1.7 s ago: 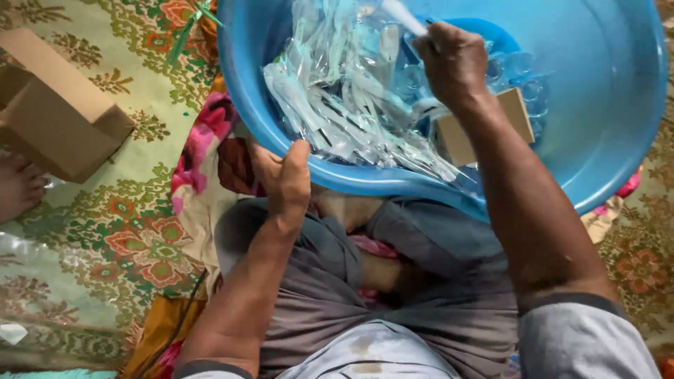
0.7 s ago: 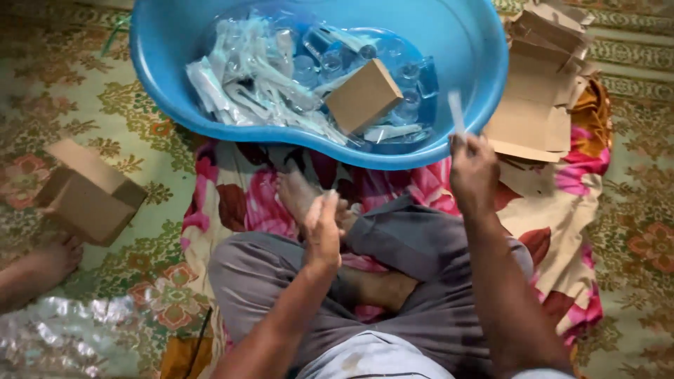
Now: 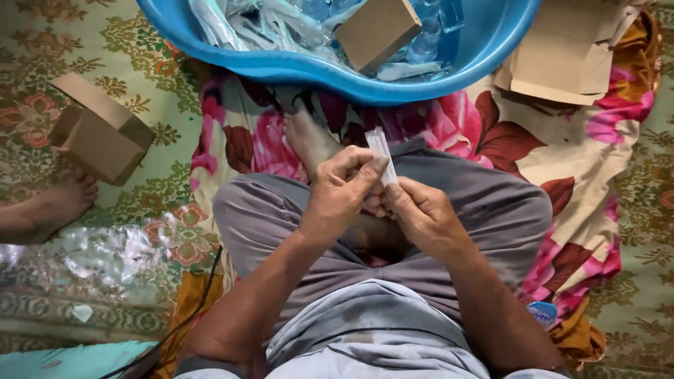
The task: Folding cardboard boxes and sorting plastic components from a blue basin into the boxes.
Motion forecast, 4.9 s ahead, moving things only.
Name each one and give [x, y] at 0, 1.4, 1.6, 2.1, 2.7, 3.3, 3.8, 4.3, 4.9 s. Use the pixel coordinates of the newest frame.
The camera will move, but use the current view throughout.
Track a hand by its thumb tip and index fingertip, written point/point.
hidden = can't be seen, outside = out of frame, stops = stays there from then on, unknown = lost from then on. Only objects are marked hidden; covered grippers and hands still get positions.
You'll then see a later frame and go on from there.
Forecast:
blue plastic basin: [339, 40] [339, 40] [339, 40] [339, 40] [339, 40] outside outside outside [262, 150]
small packet of white straws: [381, 158] [358, 178] [370, 187] [361, 39] [335, 18] hidden hidden hidden hidden
left hand: [382, 159]/[383, 166] [357, 162]/[359, 174] [371, 174]/[373, 180] [323, 162]/[331, 162] [337, 173]/[338, 163] [352, 186]/[357, 182] [356, 185]/[357, 184] [354, 185]/[359, 181] [382, 205]/[391, 197]
right hand: [386, 182]/[373, 198] [432, 166]/[423, 166] [379, 179]/[376, 194] [399, 44]/[407, 50] [593, 26]/[584, 20] outside outside outside [385, 213]/[376, 219]

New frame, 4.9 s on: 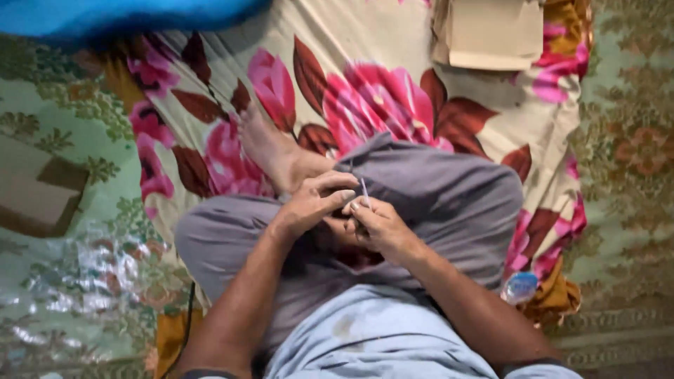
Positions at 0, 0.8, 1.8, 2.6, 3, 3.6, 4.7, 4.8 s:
single white drinking straw: [364, 193] [408, 228] [416, 259] [673, 309] [585, 289] [573, 287] [593, 283] [609, 293]
plastic water cup with blue lid: [518, 288] [518, 288] [518, 288] [518, 288] [537, 286] hidden [549, 286] [557, 290]
left hand: [349, 198]/[356, 187] [411, 240]/[416, 243] [407, 276]/[410, 286] [485, 272]/[502, 247] [504, 277]/[541, 266] [501, 285]/[532, 274] [558, 321]/[554, 253] [560, 323]/[565, 261]
right hand: [355, 204]/[347, 213] [400, 262]/[399, 276] [427, 240]/[420, 237] [643, 299]/[635, 289] [579, 280]/[566, 272] [567, 277]/[554, 267] [580, 277]/[578, 273] [590, 287]/[595, 285]

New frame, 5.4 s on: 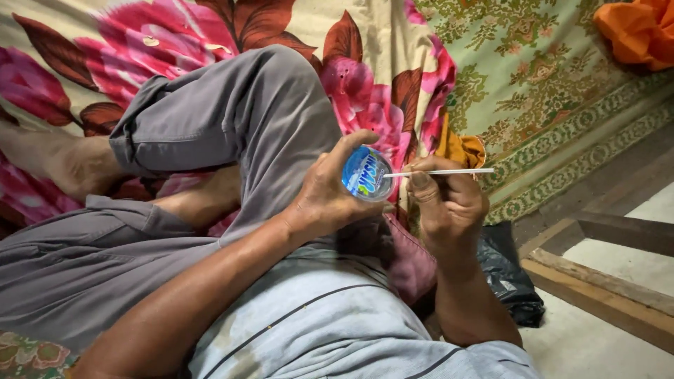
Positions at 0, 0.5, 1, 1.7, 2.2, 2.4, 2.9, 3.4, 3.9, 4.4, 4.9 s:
single white drinking straw: [438, 173] [444, 193] [394, 182] [397, 174] [423, 214] [432, 272] hidden hidden hidden hidden hidden
plastic water cup with blue lid: [368, 175] [366, 179] [363, 180] [376, 180] [398, 203] [404, 237] [373, 299] [378, 218] [374, 160] [375, 148] [371, 152]
left hand: [394, 207]/[380, 133] [389, 210]/[379, 140] [387, 210]/[382, 144] [402, 220]/[385, 145] [408, 263]/[400, 160] [283, 207]/[279, 115] [111, 99]/[118, 119] [158, 24]/[159, 31] outside outside [155, 6]/[163, 11]
right hand: [411, 173]/[414, 171] [414, 183]/[417, 182] [383, 187]/[385, 174] [378, 238]/[399, 156] [389, 213]/[406, 164] [363, 252]/[404, 196] [363, 281]/[389, 271] [354, 210]/[399, 185] [357, 134]/[380, 129] [359, 124]/[392, 121] [359, 124]/[374, 127]

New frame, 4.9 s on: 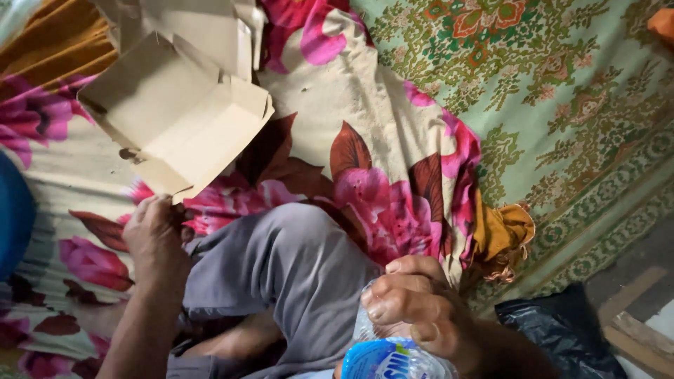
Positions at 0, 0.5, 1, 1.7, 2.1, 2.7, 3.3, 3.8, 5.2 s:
single white drinking straw: hidden hidden hidden hidden outside [587, 124] [551, 139] [556, 130] [510, 169]
plastic water cup with blue lid: [390, 355] outside outside outside [435, 358] [545, 129] [537, 133] [536, 126] [494, 146]
foldable brown cardboard box blank: [177, 116] [187, 126] [172, 117] [162, 115] [162, 116] [160, 110] [158, 107] [143, 132] [191, 210]
left hand: [164, 198]/[173, 194] [172, 183]/[182, 190] [176, 183]/[177, 184] [167, 185]/[170, 186] [166, 181]/[170, 189] [165, 180]/[166, 187] [160, 180]/[161, 188] [134, 200]/[138, 192] [168, 272]/[170, 271]
right hand: [369, 326]/[386, 335] [352, 356]/[371, 366] outside [350, 366]/outside [439, 327]/[435, 318] [517, 115]/[568, 111] [503, 127]/[555, 123] [512, 133]/[579, 115] [394, 220]/[380, 209]

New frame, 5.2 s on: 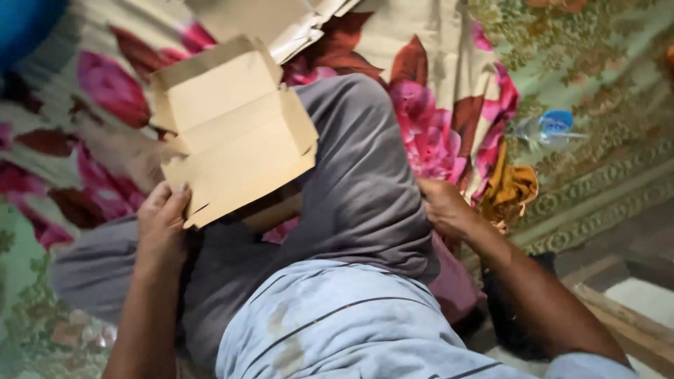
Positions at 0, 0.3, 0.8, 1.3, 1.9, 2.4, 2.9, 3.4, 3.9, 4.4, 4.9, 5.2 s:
foldable brown cardboard box blank: [234, 128] [252, 133] [248, 157] [257, 151] [237, 154] [225, 209] [226, 224] [244, 171] [270, 187] [269, 176] [250, 183] [246, 184]
left hand: [186, 184]/[185, 186] [202, 195]/[207, 192] [229, 223]/[229, 220] [240, 213]/[243, 210] [246, 220]/[249, 222] [235, 209]/[231, 209] [226, 202]/[225, 201] [211, 220]/[215, 217] [211, 205]/[219, 201] [204, 199]/[210, 192] [179, 202]/[184, 193] [174, 205]/[179, 198]
right hand: [411, 193]/[399, 182] [375, 130]/[374, 127] [359, 134]/[379, 139] [360, 146]/[376, 139] [299, 132]/[293, 125] [254, 200]/[249, 199] [234, 232]/[239, 236] [283, 177]/[281, 173] [312, 163]/[307, 153] [329, 146]/[329, 132] [334, 153]/[343, 129] [340, 182]/[355, 161]

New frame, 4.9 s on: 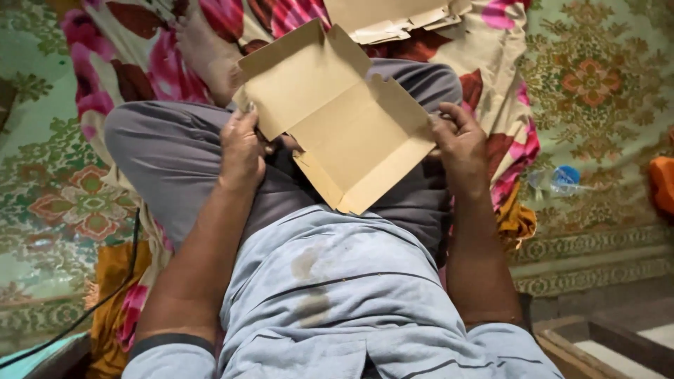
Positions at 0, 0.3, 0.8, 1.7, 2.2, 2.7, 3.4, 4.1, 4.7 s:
foldable brown cardboard box blank: [335, 118] [331, 118] [356, 92] [348, 136] [269, 120] [256, 51] [245, 20] outside outside
left hand: [253, 107]/[256, 103] [251, 106]/[255, 103] [267, 118]/[264, 117] [338, 147]/[337, 152] [318, 129]/[325, 137] [303, 82]/[309, 97] [270, 52]/[277, 66] [270, 14]/[274, 11] [264, 27]/[273, 33]
right hand: [432, 121]/[441, 107] [417, 149]/[432, 140] [470, 118]/[470, 111] [430, 188]/[435, 169] [466, 160]/[466, 166] [352, 165]/[344, 161] [366, 80]/[335, 109] [330, 110]/[322, 115] [334, 127]/[317, 128]

